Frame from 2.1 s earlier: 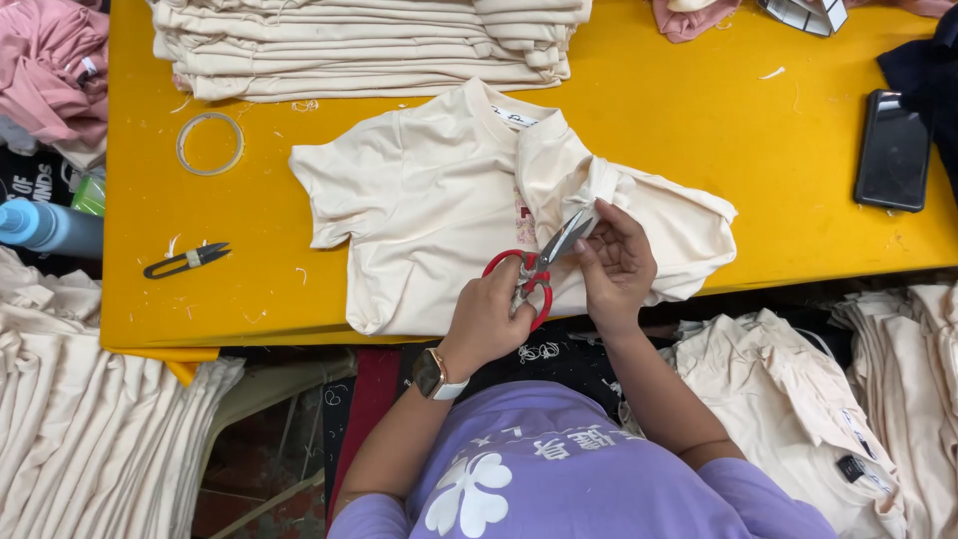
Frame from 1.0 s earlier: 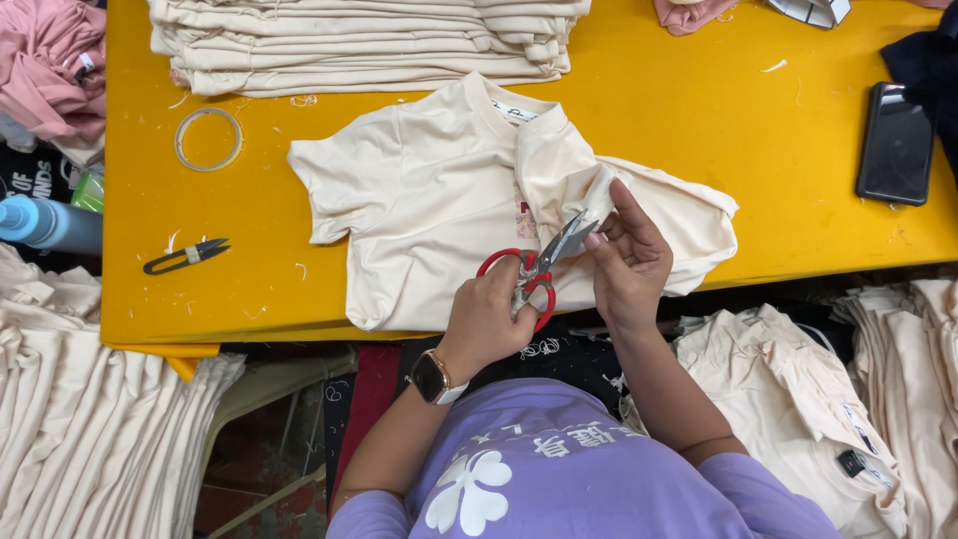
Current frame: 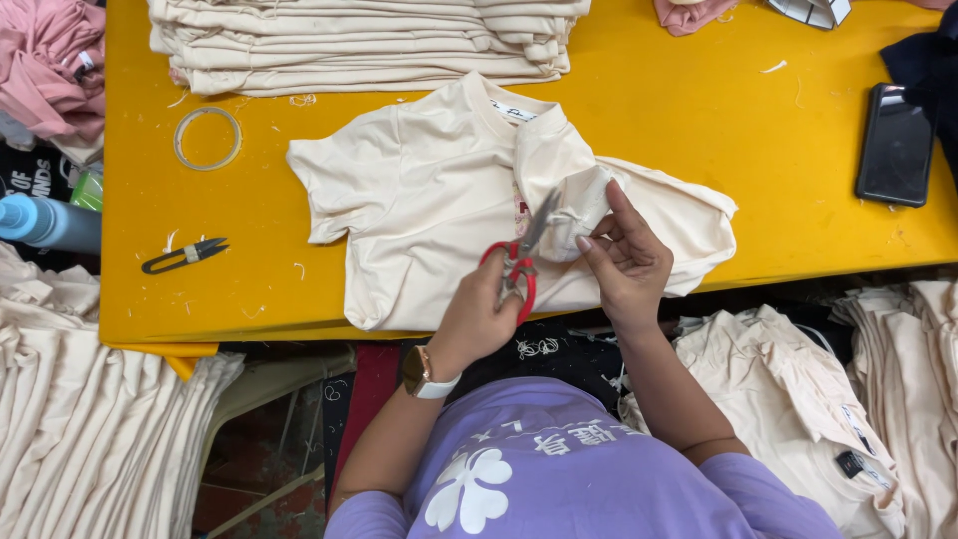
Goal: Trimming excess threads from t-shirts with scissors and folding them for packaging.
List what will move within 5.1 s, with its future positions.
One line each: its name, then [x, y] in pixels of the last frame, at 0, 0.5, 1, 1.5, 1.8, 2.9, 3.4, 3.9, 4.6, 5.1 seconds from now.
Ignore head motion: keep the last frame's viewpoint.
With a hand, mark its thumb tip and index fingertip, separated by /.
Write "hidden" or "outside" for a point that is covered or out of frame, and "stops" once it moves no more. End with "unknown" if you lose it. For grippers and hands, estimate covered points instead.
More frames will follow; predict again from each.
cream FUBU t-shirt: [498, 207] [506, 213] [511, 215] [523, 211] [523, 215] [554, 207] [536, 283] [536, 173] [550, 188] [548, 188]
red-handled scissors: [522, 256] [246, 217] [241, 239] stops
left hand: [522, 294]/[521, 257] [251, 234]/[237, 215] [457, 162]/[447, 128] [365, 261]/[343, 283] [382, 282]/[345, 284] [402, 257]/[410, 236] [243, 149]/[222, 154] [367, 303]/[362, 270] [368, 308]/[371, 308] [327, 279]/[316, 274]
right hand: [581, 240]/[617, 189] [846, 197]/[823, 220] [719, 246]/[727, 238] [772, 243]/[744, 261] [703, 202]/[686, 211] [851, 194]/[853, 175] [933, 116]/[947, 94] [770, 246]/[739, 207] [800, 258]/[793, 232] [795, 256]/[790, 240]

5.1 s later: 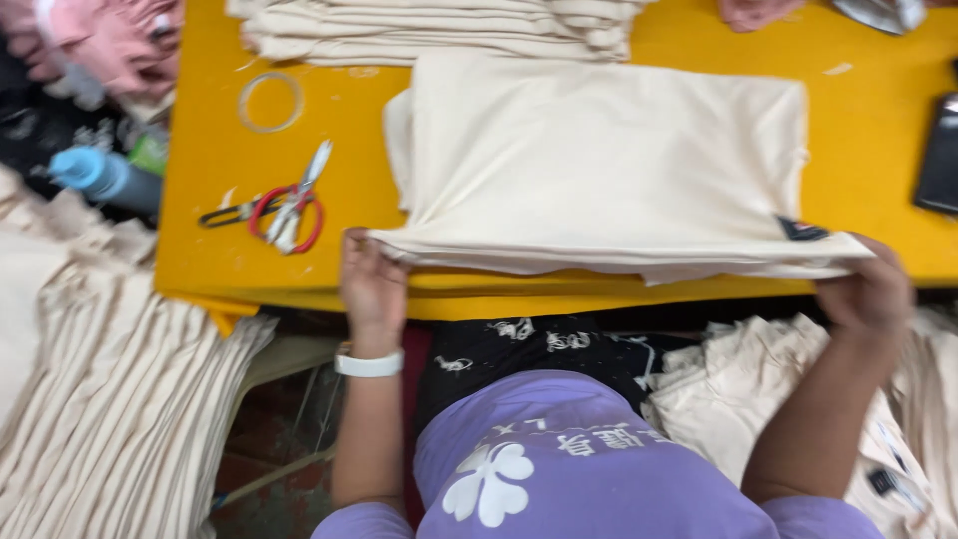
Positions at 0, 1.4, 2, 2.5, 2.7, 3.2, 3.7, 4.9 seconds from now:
cream FUBU t-shirt: [599, 168] [618, 176] [603, 174] [592, 169] [596, 172] [582, 175] [579, 143] [599, 154]
red-handled scissors: [299, 198] [299, 198] [299, 198] [299, 198] [299, 198] [299, 198] [299, 198] [566, 254]
left hand: [375, 242]/[364, 237] [358, 226]/[331, 176] [364, 240]/[340, 182] [400, 269]/[403, 220] [397, 241]/[358, 208] [334, 211]/[306, 179] [269, 163]/[250, 166] [554, 289]/[566, 236]
right hand: [846, 254]/[841, 238] outside/[924, 160] [905, 182]/[894, 160] unknown

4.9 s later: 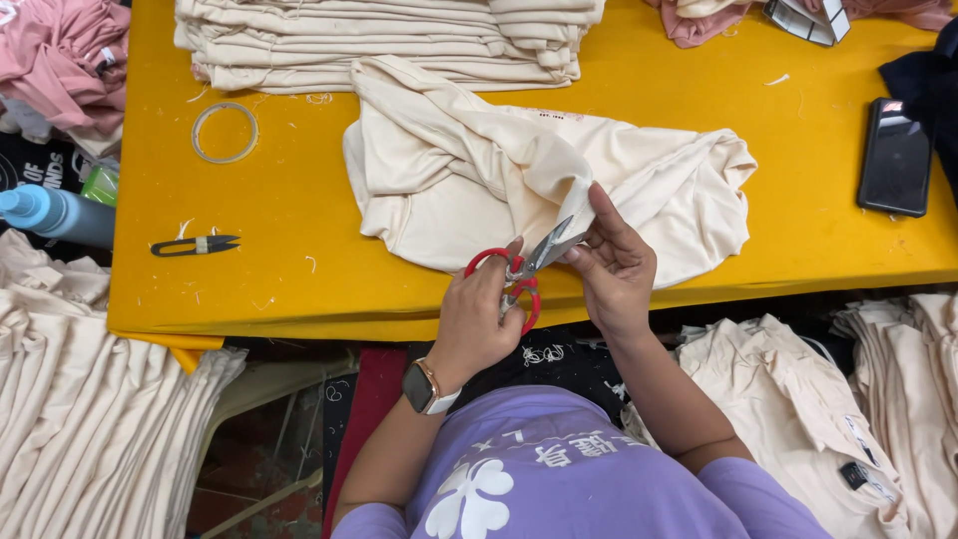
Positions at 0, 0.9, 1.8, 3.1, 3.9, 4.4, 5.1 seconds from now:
red-handled scissors: [522, 274] [508, 301] [498, 285] [506, 306] [515, 295] [515, 296] [517, 288]
left hand: [513, 309]/[521, 257] [507, 330]/[514, 278] [520, 313]/[512, 273] [505, 329]/[508, 295] [511, 326]/[511, 294] [509, 328]/[508, 300] [516, 320]/[515, 287]
right hand: [562, 254]/[597, 191] [552, 269]/[580, 204] [552, 273]/[575, 213] [552, 263]/[570, 204] [552, 256]/[571, 209] [553, 255]/[570, 213] [545, 261]/[564, 210]

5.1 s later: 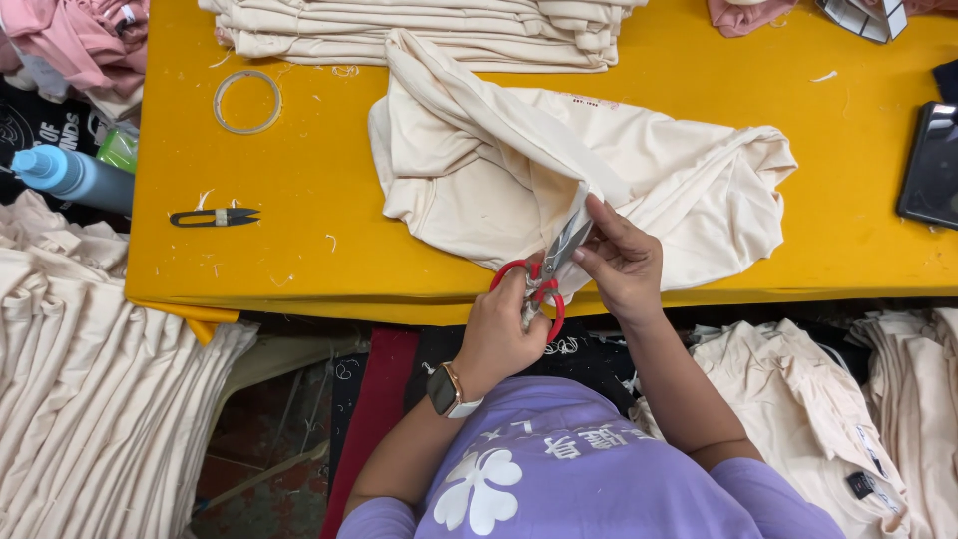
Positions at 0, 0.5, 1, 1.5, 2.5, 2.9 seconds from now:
red-handled scissors: [542, 280] [542, 280] [503, 265] [479, 274] [493, 287] [502, 285]
left hand: [539, 313]/[539, 278] [538, 314]/[537, 283] [535, 287]/[524, 257] [512, 288]/[493, 274] [492, 316]/[488, 288] [500, 320]/[496, 286]
right hand: [570, 253]/[595, 202] [570, 250]/[593, 201] [557, 257]/[579, 198] [544, 264]/[529, 204] [528, 256]/[550, 199] [530, 254]/[554, 199]

